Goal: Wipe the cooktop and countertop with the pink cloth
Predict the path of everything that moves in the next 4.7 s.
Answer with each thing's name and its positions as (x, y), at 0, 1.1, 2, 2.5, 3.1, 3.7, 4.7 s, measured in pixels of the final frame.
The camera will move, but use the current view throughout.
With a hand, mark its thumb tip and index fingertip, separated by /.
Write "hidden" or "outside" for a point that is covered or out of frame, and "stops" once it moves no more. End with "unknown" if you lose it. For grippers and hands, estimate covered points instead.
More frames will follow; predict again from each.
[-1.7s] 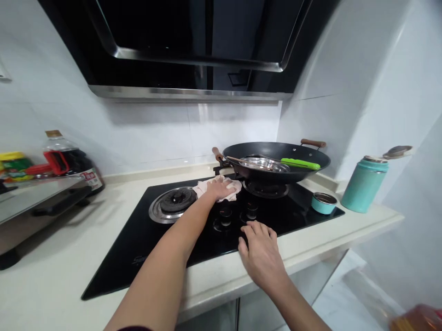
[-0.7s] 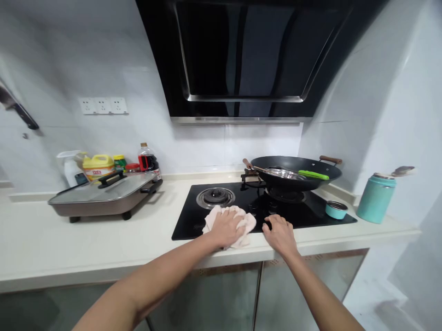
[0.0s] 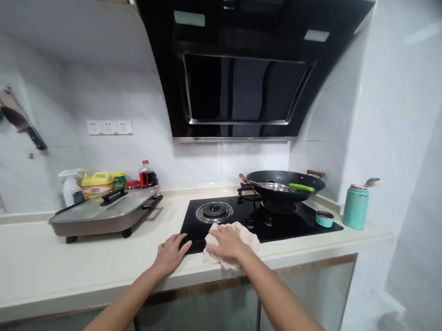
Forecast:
pink cloth: (232, 245) (293, 227) (298, 226) (265, 260) (237, 261) (319, 253) (210, 276)
left hand: (187, 244)/(186, 237) (188, 251)/(189, 241) (190, 248)/(187, 237) (191, 246)/(189, 237) (186, 242)/(188, 238) (188, 243)/(189, 240) (142, 247)/(144, 256)
right hand: (208, 245)/(210, 231) (281, 215)/(281, 216) (280, 215)/(282, 217) (247, 243)/(251, 243) (217, 254)/(221, 253) (305, 234)/(308, 238) (186, 285)/(183, 260)

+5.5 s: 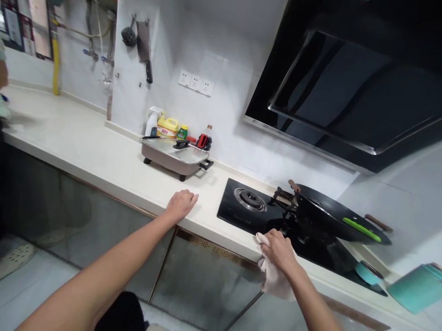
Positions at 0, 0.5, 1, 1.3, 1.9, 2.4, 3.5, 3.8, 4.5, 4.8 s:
pink cloth: (275, 268) (275, 264) (241, 240) (237, 238) (310, 283) (281, 261) (239, 236) (238, 236) (241, 237) (243, 234)
right hand: (267, 244)/(265, 245) (262, 238)/(262, 239) (225, 219)/(224, 221) (225, 219)/(223, 220) (300, 254)/(299, 255) (268, 241)/(268, 239) (225, 220)/(225, 217) (223, 216)/(223, 218) (237, 215)/(238, 211) (242, 214)/(243, 208)

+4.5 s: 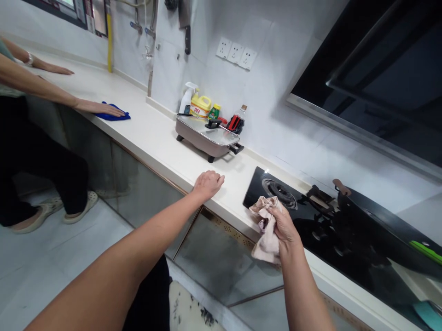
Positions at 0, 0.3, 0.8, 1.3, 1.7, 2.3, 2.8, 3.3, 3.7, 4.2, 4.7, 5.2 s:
pink cloth: (267, 229) (270, 227) (292, 239) (278, 229) (240, 211) (281, 239) (350, 282) (364, 274) (363, 276) (313, 265) (265, 233) (354, 291)
left hand: (223, 177)/(219, 184) (223, 177)/(218, 183) (223, 176)/(218, 183) (224, 177)/(217, 184) (222, 175)/(216, 183) (221, 172)/(214, 178) (221, 173)/(214, 178) (221, 174)/(213, 181) (221, 173)/(213, 178) (223, 175)/(215, 181) (221, 172)/(213, 178) (220, 173)/(212, 177)
right hand: (266, 206)/(267, 202) (272, 206)/(274, 199) (309, 225)/(309, 216) (267, 212)/(271, 206) (234, 201)/(232, 198) (275, 229)/(275, 224) (356, 266)/(357, 262) (370, 254)/(367, 249) (358, 254)/(356, 251) (308, 251)/(307, 246) (258, 222)/(262, 215) (359, 277)/(357, 271)

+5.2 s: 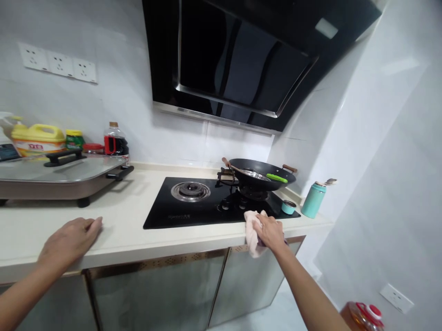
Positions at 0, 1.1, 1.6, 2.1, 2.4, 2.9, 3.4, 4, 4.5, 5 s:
pink cloth: (257, 233) (282, 240) (281, 234) (279, 234) (269, 236) (246, 238) (196, 243) (161, 249) (259, 241) (275, 239)
left hand: (101, 220)/(96, 230) (101, 219)/(99, 230) (102, 220)/(100, 230) (105, 218)/(100, 229) (105, 218)/(101, 228) (104, 220)/(102, 229) (104, 220)/(106, 229) (96, 222)/(98, 232) stops
right hand: (254, 222)/(255, 217) (272, 225)/(270, 221) (272, 219)/(273, 224) (268, 220)/(270, 222) (258, 221)/(261, 222) (232, 223)/(235, 225) (179, 229)/(184, 231) (144, 237)/(151, 237) (247, 223)/(249, 227) (267, 221)/(268, 225)

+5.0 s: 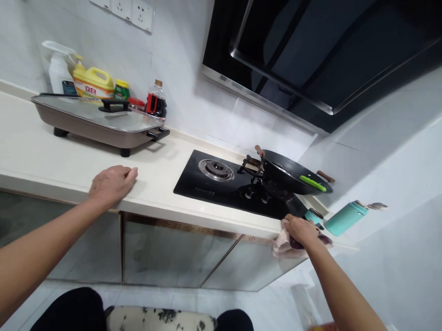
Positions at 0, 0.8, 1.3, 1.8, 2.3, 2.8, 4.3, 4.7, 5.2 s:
pink cloth: (292, 240) (294, 240) (289, 234) (267, 228) (232, 219) (213, 214) hidden (186, 213) (218, 190)
right hand: (288, 220)/(287, 224) (288, 221)/(289, 222) (283, 220)/(279, 221) (257, 213)/(254, 214) (219, 203)/(219, 205) (199, 198)/(197, 200) unknown

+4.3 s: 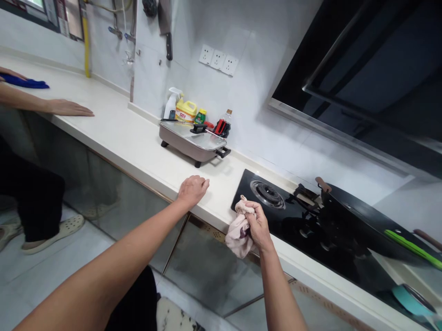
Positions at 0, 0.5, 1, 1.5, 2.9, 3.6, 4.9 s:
pink cloth: hidden (243, 229) (273, 215) (269, 219) (280, 234) (319, 258) (265, 222)

